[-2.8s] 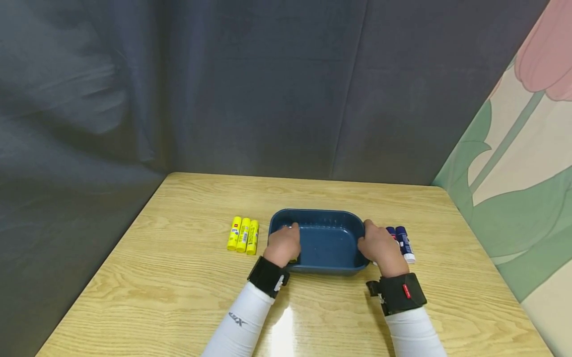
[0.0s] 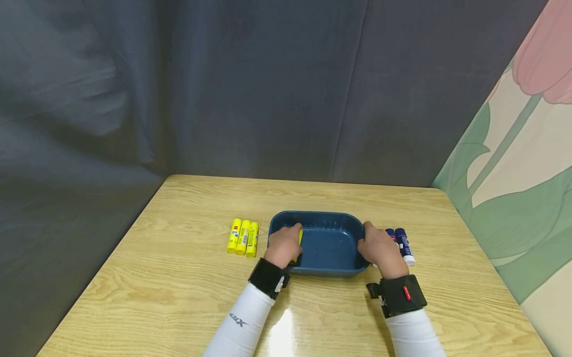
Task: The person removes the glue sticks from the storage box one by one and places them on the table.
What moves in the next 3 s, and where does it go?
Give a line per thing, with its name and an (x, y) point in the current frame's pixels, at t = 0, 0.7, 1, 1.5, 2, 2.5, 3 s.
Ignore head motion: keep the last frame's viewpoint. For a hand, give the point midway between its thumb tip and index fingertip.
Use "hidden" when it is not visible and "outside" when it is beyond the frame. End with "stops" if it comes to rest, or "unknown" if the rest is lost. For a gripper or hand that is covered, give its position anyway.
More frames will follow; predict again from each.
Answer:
yellow glue stick: (299, 245) (299, 245) (299, 246) (298, 242) (282, 229) (250, 223) (223, 228)
left hand: (309, 239) (310, 240) (310, 240) (311, 236) (294, 222) (261, 213) (232, 217)

